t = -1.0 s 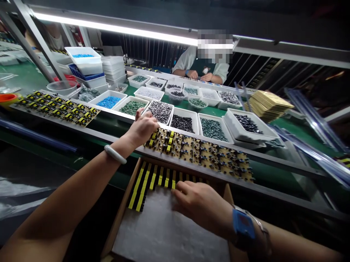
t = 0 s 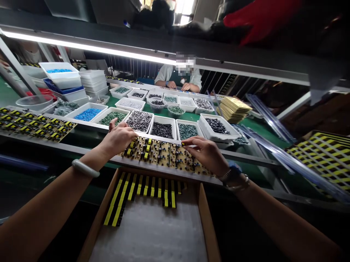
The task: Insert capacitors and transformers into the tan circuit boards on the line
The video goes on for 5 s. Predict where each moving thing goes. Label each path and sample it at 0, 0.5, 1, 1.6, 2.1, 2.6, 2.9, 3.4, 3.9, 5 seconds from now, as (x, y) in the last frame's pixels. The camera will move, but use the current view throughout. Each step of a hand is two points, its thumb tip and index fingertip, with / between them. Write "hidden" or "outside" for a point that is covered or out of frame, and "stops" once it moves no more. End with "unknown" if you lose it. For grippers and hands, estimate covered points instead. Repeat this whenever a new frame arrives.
small yellow transformer: (135, 138) (152, 141) (151, 139) hidden hidden (134, 137) stops
small yellow transformer: hidden hidden hidden hidden hidden (165, 202) (166, 201) (173, 203) (187, 157) (182, 155)
left hand: (133, 136)/(138, 138) (144, 146)/(157, 146) (143, 147)/(156, 145) (154, 168)/(158, 166) (132, 147)/(136, 145) (133, 138)/(137, 137) (134, 138)/(137, 136) (142, 138)/(152, 133) (164, 157)/(168, 154) (157, 208)/(166, 208)
right hand: (184, 147)/(182, 145) (183, 149)/(180, 147) (182, 149)/(181, 149) (155, 144)/(157, 145) (153, 143)/(155, 143) (165, 219)/(168, 212) (176, 204)/(165, 199) (180, 207)/(174, 210) (190, 159)/(187, 157) (196, 154)/(186, 152)

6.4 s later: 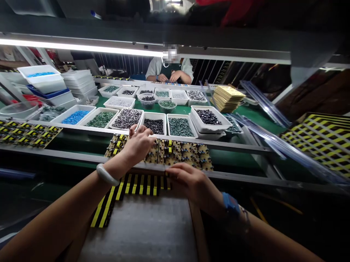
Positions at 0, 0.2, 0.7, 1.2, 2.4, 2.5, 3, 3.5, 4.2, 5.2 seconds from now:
small yellow transformer: (167, 173) (171, 158) stops
small yellow transformer: hidden hidden (156, 189) (146, 149) (152, 147) stops
small yellow transformer: hidden hidden hidden (168, 186) (168, 186) (168, 185) (187, 161) stops
small yellow transformer: hidden hidden hidden hidden hidden hidden hidden hidden (162, 185) (150, 157)
left hand: (153, 143)/(158, 139) (164, 172)/(162, 171) (153, 198)/(155, 199) (148, 151)/(151, 146) (150, 148)/(154, 149) (149, 147)/(153, 150) (147, 146)/(153, 152) (169, 165)/(178, 163) (163, 189)/(162, 191) (149, 158)/(153, 156)
right hand: (171, 179)/(165, 171) (175, 163)/(171, 156) (172, 161)/(171, 161) (173, 160)/(172, 164) (175, 192)/(170, 194) (173, 191)/(170, 195) (190, 165)/(186, 159) (190, 164)/(186, 159) (189, 164)/(189, 165) (190, 163)/(189, 167)

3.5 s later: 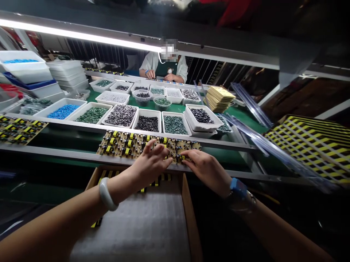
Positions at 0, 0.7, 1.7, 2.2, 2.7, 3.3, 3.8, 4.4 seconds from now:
small yellow transformer: hidden (156, 181) (145, 154) stops
left hand: (164, 162)/(173, 159) (157, 185)/(157, 187) (145, 155)/(148, 152) (144, 153)/(147, 154) (144, 152)/(146, 154) stops
right hand: (184, 160)/(181, 155) (184, 160)/(184, 161) (185, 159)/(184, 163) (182, 161)/(183, 163) (183, 160)/(184, 161) (184, 160)/(181, 157) stops

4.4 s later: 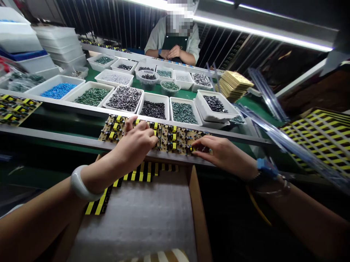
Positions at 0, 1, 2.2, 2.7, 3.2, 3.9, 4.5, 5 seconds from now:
small yellow transformer: (191, 149) (208, 157) (253, 222) (254, 222) (245, 223) (245, 222) stops
left hand: (149, 141)/(154, 145) (147, 149)/(161, 148) (156, 183)/(167, 185) (155, 183)/(167, 186) (155, 182)/(166, 184) (157, 181)/(167, 183) stops
right hand: (194, 152)/(192, 148) (210, 164)/(208, 153) (256, 226)/(254, 220) (255, 225)/(254, 220) (248, 229)/(246, 220) (245, 225)/(244, 219) (245, 224)/(245, 218) (248, 223)/(248, 217)

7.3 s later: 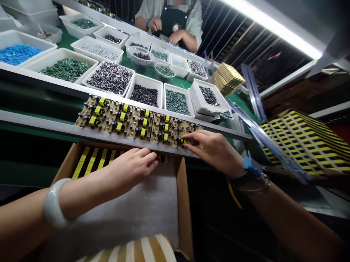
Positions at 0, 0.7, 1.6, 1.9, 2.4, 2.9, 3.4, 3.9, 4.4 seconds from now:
left hand: (144, 168)/(156, 163) (145, 166)/(158, 162) (146, 154)/(161, 142) (146, 154)/(161, 142) (146, 154)/(162, 142) (147, 153)/(162, 142) (148, 154)/(162, 142) stops

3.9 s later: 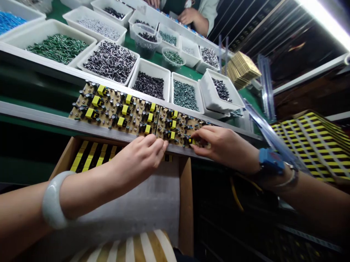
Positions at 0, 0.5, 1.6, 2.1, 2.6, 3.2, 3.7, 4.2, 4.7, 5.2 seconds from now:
small yellow transformer: hidden hidden hidden (225, 151) (215, 147) stops
small yellow transformer: hidden hidden hidden hidden (174, 155) (174, 126) (192, 130) (189, 130) (193, 132) (193, 130)
small yellow transformer: hidden hidden hidden hidden hidden hidden (158, 159) (162, 163) (225, 135) (213, 135)
left hand: (152, 154)/(167, 142) (154, 153)/(168, 141) (158, 166)/(165, 160) (160, 166)/(166, 163) (166, 161)/(180, 161) (188, 133)/(195, 127) (198, 134)/(201, 131) (195, 131)/(197, 131) (197, 136)/(198, 131) (138, 166)/(146, 165)
right hand: (193, 144)/(191, 139) (193, 144)/(192, 140) (174, 166)/(170, 164) (225, 159)/(225, 149) (215, 151)/(214, 143) (167, 166)/(165, 167) (162, 165)/(161, 163) (168, 167)/(162, 163) (224, 140)/(225, 132) (215, 139)/(212, 133)

